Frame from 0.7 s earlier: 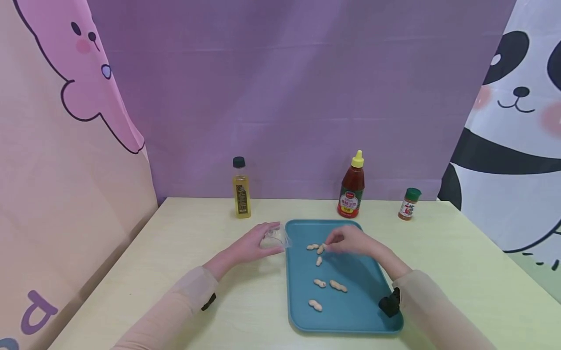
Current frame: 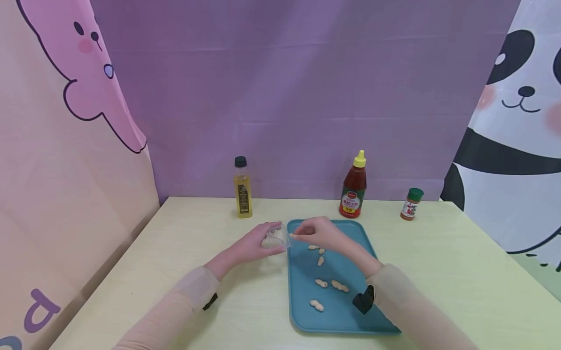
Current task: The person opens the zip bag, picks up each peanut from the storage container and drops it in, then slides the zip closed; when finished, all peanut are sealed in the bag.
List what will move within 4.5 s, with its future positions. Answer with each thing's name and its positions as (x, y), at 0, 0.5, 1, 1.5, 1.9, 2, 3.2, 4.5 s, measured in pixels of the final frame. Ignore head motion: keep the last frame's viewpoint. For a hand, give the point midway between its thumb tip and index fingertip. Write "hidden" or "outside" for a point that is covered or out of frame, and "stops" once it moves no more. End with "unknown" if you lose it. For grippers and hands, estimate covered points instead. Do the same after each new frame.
peanut in shell: (294, 236) (281, 236) hidden hidden hidden hidden hidden hidden
long peanut in shell: (340, 286) (340, 286) (340, 286) (340, 286) (340, 286) (340, 286) (348, 280) (343, 260)
right hand: (303, 236) (293, 237) (296, 235) (317, 240) (334, 257) (339, 263) (356, 278) (352, 259)

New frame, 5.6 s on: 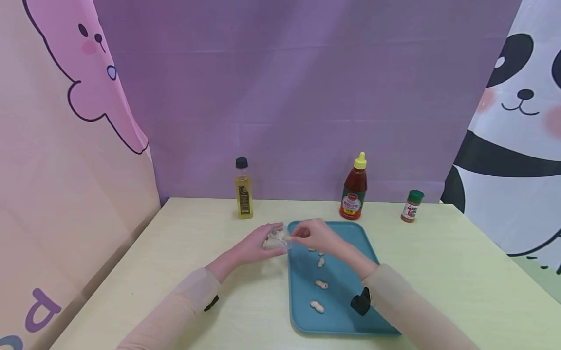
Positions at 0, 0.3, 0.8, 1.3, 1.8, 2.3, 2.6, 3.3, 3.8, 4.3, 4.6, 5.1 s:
peanut in shell: (322, 253) (322, 253) (322, 253) (322, 253) (322, 253) (323, 252) (326, 252) (327, 254) (328, 252) (309, 239) (296, 238) hidden
right hand: (300, 238) (296, 238) (297, 235) (315, 234) (330, 238) (332, 247) (336, 247) (337, 250) (339, 250) (320, 240) (306, 238) (298, 238)

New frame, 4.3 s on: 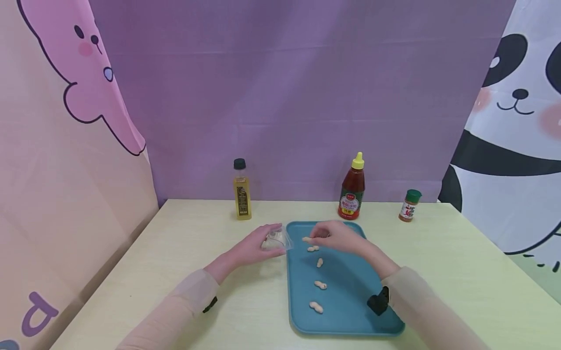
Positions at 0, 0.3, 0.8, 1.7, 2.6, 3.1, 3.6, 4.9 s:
peanut in shell: (308, 239) (294, 238) hidden hidden hidden hidden hidden hidden
peanut in shell: (313, 249) (313, 249) (313, 249) (313, 249) (313, 250) (316, 250) (317, 251) (283, 237)
right hand: (318, 240) (305, 238) (296, 238) (316, 236) (324, 247) (327, 247) (328, 249) (296, 236)

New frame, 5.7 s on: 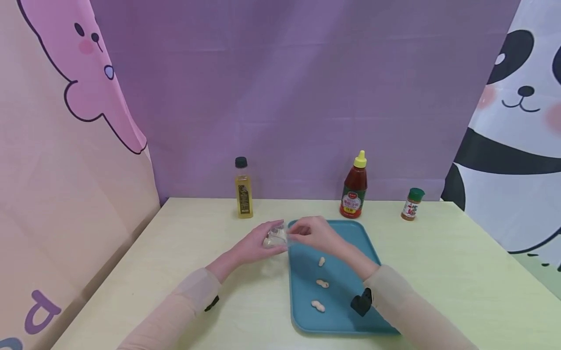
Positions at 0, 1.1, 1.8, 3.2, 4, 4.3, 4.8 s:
peanut in shell: (321, 262) (322, 261) (320, 263) (298, 235) hidden hidden hidden
right hand: (299, 234) (330, 253) (329, 258) (308, 234) (300, 235) (304, 231) (323, 250)

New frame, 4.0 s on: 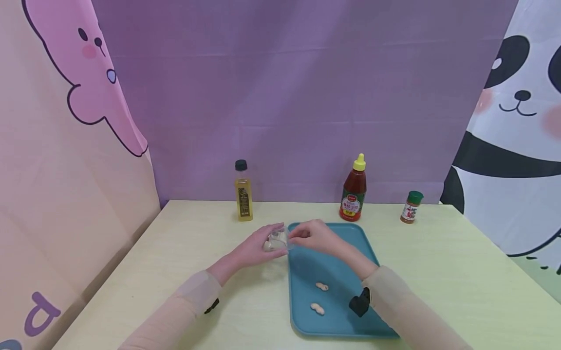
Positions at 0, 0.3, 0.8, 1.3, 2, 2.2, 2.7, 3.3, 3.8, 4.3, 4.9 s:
peanut in shell: (322, 286) (322, 286) (322, 286) (322, 286) (322, 269) (323, 267) (322, 270) (315, 246) (294, 233) (285, 233) hidden
right hand: (300, 237) (304, 234) (323, 252) (327, 273) (332, 268) (333, 264) (333, 266) (325, 244) (305, 233) (297, 232) (303, 233)

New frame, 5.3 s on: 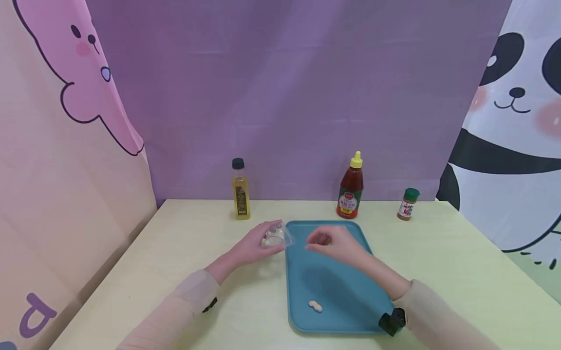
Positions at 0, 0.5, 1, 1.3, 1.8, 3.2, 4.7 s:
peanut in shell: (315, 305) (315, 305) (316, 306) (320, 303) (323, 299) (306, 245) hidden
right hand: (316, 244) (321, 278) (325, 301) (330, 300) (334, 296) (315, 244) (296, 231)

